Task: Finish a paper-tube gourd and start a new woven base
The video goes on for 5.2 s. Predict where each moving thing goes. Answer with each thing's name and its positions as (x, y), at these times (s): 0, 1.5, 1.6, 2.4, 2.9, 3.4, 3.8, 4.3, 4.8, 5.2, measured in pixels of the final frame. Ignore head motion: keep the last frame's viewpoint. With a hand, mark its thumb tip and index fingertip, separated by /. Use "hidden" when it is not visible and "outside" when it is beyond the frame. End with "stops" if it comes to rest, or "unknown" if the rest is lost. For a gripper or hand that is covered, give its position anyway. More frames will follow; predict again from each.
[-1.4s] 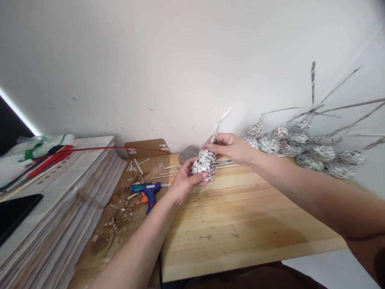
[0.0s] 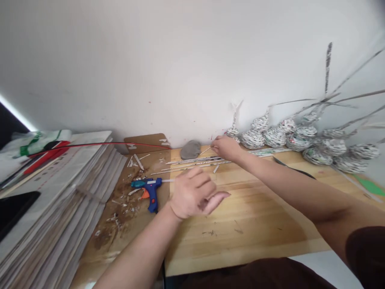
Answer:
short paper tube offcut: (206, 150) (225, 186) (225, 186) (221, 178) (184, 175) hidden hidden hidden hidden hidden
left hand: (226, 194)/(212, 194) (206, 171)/(203, 173) (206, 171)/(203, 174) (211, 176)/(206, 181) (235, 204)/(221, 203) (238, 207)/(227, 200) (232, 203)/(225, 202) (226, 197)/(222, 197) unknown
right hand: (213, 148)/(213, 148) (222, 176)/(223, 168) (223, 171)/(224, 169) (229, 180)/(228, 180) (190, 173)/(188, 172) (184, 163)/(184, 165) (140, 159)/(142, 157) (134, 154)/(140, 155) (135, 151)/(138, 152) (164, 147)/(176, 147)

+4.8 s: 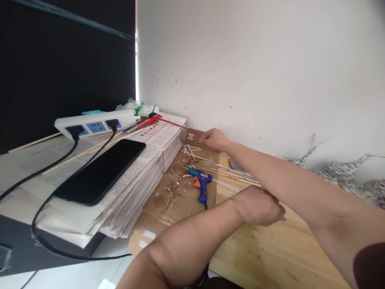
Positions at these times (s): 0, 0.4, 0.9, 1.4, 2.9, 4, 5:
right hand: (201, 143)/(201, 144) (241, 151)/(248, 156) (289, 192)/(277, 187) (305, 198)/(295, 194) (287, 201)/(277, 184) (304, 201)/(287, 200) (299, 201)/(290, 211)

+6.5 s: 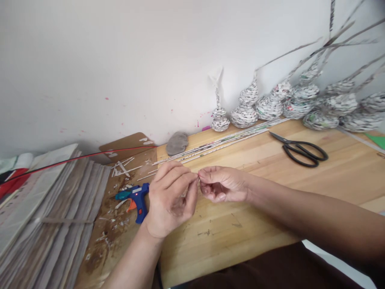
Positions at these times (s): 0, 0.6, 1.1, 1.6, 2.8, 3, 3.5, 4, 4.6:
thin rubber band: (199, 177) (197, 172) (196, 171) (194, 166) (195, 168) (195, 166) (202, 172) (200, 175) hidden
left hand: (195, 182)/(201, 182) (192, 171)/(189, 167) (190, 169)/(188, 172) (188, 165)/(186, 167) (192, 167)/(195, 167) (192, 166)/(193, 161) (201, 177)/(197, 167) (196, 174)/(192, 178) (167, 157)/(166, 153)
right hand: (198, 175)/(204, 183) (197, 177)/(202, 180) (197, 173)/(204, 173) (199, 168)/(199, 165) (200, 167)/(197, 161) (200, 164)/(195, 155) (203, 158)/(212, 169) (196, 169)/(207, 177) (252, 152)/(262, 150)

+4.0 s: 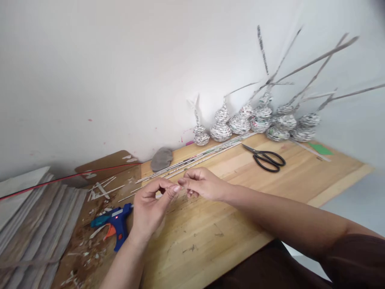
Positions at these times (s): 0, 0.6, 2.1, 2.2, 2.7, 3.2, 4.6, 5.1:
bundle of long paper tubes: (203, 156) (203, 156) (203, 156) (200, 159) (198, 97) (211, 63) (214, 65) (184, 52)
left hand: (177, 187)/(174, 192) (149, 174)/(149, 170) (157, 183)/(160, 174) (165, 187)/(169, 178) (172, 193)/(177, 183) (172, 191)/(177, 183) (174, 189)/(179, 182) (177, 189)/(181, 184)
right hand: (176, 183)/(188, 190) (228, 163)/(235, 161) (213, 153)/(205, 153) (214, 154)/(208, 155) (202, 115)/(201, 115) (198, 107)/(204, 98) (190, 107)/(198, 129) (181, 106)/(192, 127)

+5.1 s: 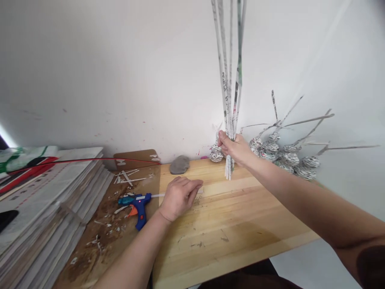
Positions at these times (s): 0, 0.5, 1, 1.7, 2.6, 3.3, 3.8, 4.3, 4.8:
bundle of long paper tubes: (230, 100) (202, 167) (205, 170) (204, 168) (205, 168) (203, 167) (204, 167) (204, 167) (204, 164)
left hand: (199, 187)/(202, 184) (204, 190)/(199, 192) (190, 183)/(191, 184) (156, 163)/(152, 167) (155, 162)/(150, 165) (152, 160)/(151, 164) (156, 165)/(152, 165) (157, 164)/(151, 165) (153, 162)/(149, 163)
right hand: (221, 128)/(222, 143) (210, 167)/(214, 167) (212, 170)/(216, 168) (216, 169)/(220, 166) (217, 168)/(221, 166) (218, 168)/(222, 166) (219, 168)/(222, 166) (217, 169)/(221, 166) (214, 177)/(215, 161)

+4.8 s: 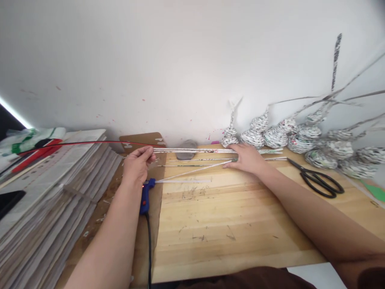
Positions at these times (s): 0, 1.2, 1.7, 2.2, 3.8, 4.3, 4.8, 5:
bundle of long paper tubes: (214, 151) (210, 76) (136, 176) hidden (231, 157) (236, 96) (256, 89) (252, 91)
left hand: (155, 148)/(150, 148) (163, 149)/(172, 156) outside/(324, 227) outside unknown
right hand: (224, 166)/(228, 148) (238, 136)/(236, 144) (199, 184)/(195, 185) unknown

